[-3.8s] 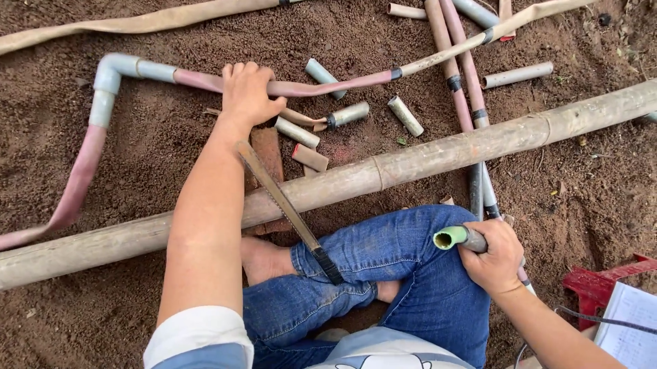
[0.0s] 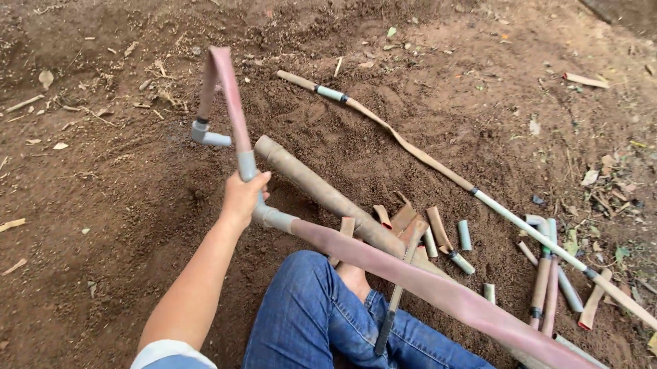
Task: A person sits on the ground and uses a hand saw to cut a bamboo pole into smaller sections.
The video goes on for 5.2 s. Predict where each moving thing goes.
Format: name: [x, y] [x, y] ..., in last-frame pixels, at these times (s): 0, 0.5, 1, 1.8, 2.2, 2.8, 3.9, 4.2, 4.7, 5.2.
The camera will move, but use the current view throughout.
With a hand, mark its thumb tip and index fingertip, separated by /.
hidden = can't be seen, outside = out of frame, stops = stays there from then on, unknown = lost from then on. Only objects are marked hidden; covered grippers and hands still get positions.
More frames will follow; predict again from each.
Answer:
long pink and tan hose with gray elbow fittings: [370, 258] [505, 272] [365, 103] [323, 227] [356, 234] [353, 204] [373, 254] [382, 253] [327, 231] [333, 229]
short dark gray pipe with green tip: hidden hidden [518, 303] outside outside outside outside outside outside outside
left hand: [270, 175]/[262, 177] [402, 239]/[393, 233] [228, 52]/[212, 34] [408, 348]/[422, 325] [416, 291]/[424, 281] [365, 219]/[361, 209] outside/[398, 337] outside/[423, 343] [404, 336]/[408, 332] [411, 349]/[413, 345]

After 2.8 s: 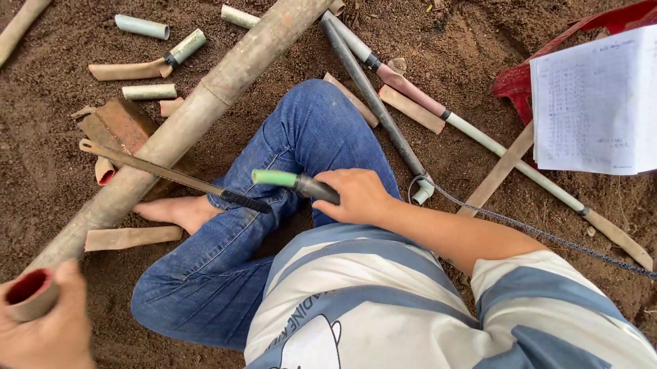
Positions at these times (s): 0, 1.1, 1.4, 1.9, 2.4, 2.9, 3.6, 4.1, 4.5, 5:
long pink and tan hose with gray elbow fittings: [31, 295] outside outside outside outside outside outside outside outside outside
short dark gray pipe with green tip: [326, 194] [245, 260] [235, 265] [221, 272] [301, 222] [316, 200] [321, 182] [293, 179] [332, 199] [332, 186]
left hand: [68, 263]/[46, 274] [225, 285]/[192, 280] [156, 338]/[158, 308] [194, 269]/[186, 270] [188, 292]/[193, 278] [184, 257]/[174, 264] [223, 231]/[211, 236] [228, 226]/[220, 231] [252, 240]/[238, 238] [272, 259]/[266, 255]
right hand: [319, 205]/[317, 184] [164, 348]/[157, 326] [124, 367]/[140, 341] [211, 319]/[179, 253] [306, 236]/[299, 216] [296, 210]/[292, 204] [322, 207]/[319, 181] [307, 189]/[301, 163] [336, 230]/[303, 204] unknown

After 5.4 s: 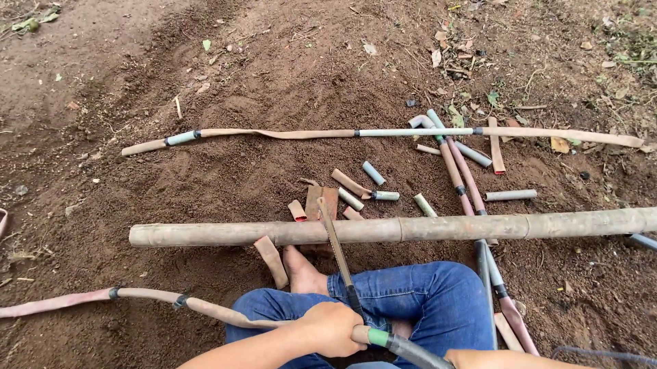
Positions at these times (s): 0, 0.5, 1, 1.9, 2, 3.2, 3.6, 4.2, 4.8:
long pink and tan hose with gray elbow fittings: [144, 293] [147, 319] [128, 291] [130, 299] [127, 299] [195, 284] [195, 284] [199, 284] [190, 286]
short dark gray pipe with green tip: [438, 319] [435, 314] [414, 307] [412, 315] [406, 321] [372, 287] [381, 279] [370, 277] [370, 285]
long dark gray pipe with pale elbow: [486, 282] [486, 282] [486, 282] [486, 282] [486, 282] [486, 282] [486, 282] [486, 282] [486, 299]
left hand: [358, 348]/[347, 343] [365, 336]/[356, 325] [318, 309]/[312, 300] [320, 331]/[316, 332] [317, 330]/[316, 327] [280, 277]/[274, 277] [279, 274]/[267, 267] [284, 277]/[269, 275] [282, 285]/[268, 279]

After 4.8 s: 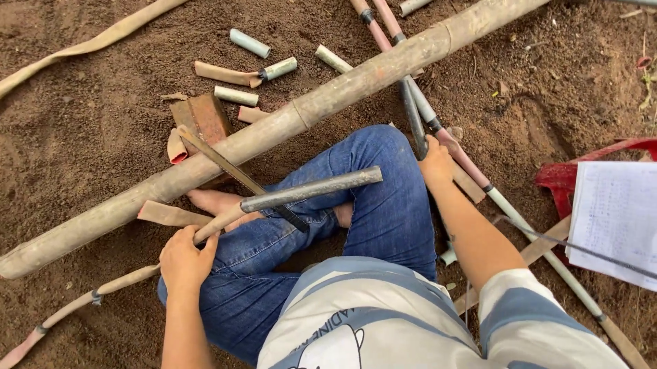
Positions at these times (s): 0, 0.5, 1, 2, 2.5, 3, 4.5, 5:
long pink and tan hose with gray elbow fittings: [108, 288] [126, 287] [133, 285] [99, 224] [54, 358] [48, 358] [122, 275] [127, 257]
short dark gray pipe with green tip: [311, 190] [298, 187] [296, 180] [191, 117] [209, 148] [184, 153] [174, 190] [173, 168]
long dark gray pipe with pale elbow: [425, 154] [478, 153] outside outside [420, 211] [424, 149] [435, 211] [445, 240]
left hand: [215, 235]/[201, 234] [211, 231]/[195, 234] [211, 228]/[194, 232] [123, 230]/[100, 246] [135, 266]/[115, 281] [126, 273]/[106, 292] [132, 285]/[114, 309] [139, 271]/[115, 286]
right hand: [411, 154]/[429, 133] [450, 157]/[456, 148] [639, 136]/[647, 132] [588, 124]/[602, 140] [525, 118]/[550, 104] [527, 157]/[539, 144] [461, 246]/[474, 246] [447, 254]/[457, 250]

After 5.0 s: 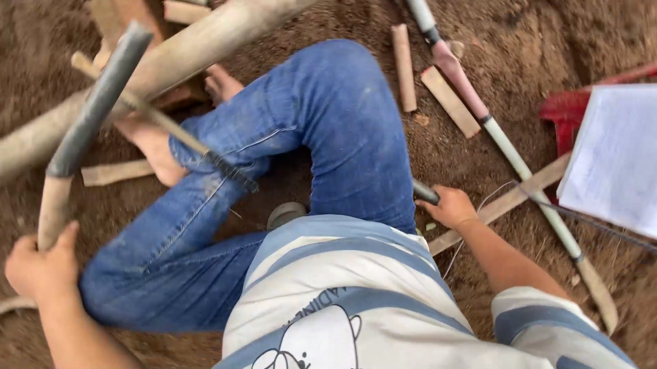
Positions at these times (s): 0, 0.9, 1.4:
long pink and tan hose with gray elbow fittings: [53, 210] outside outside
short dark gray pipe with green tip: [99, 100] [121, 108] [166, 131]
long dark gray pipe with pale elbow: [423, 192] [278, 181] hidden
left hand: [71, 225]/[44, 243] [73, 234]/[57, 259] [82, 233]/[95, 246]
right hand: [422, 203]/[431, 199] [281, 179]/[277, 170] [313, 187]/[313, 169]

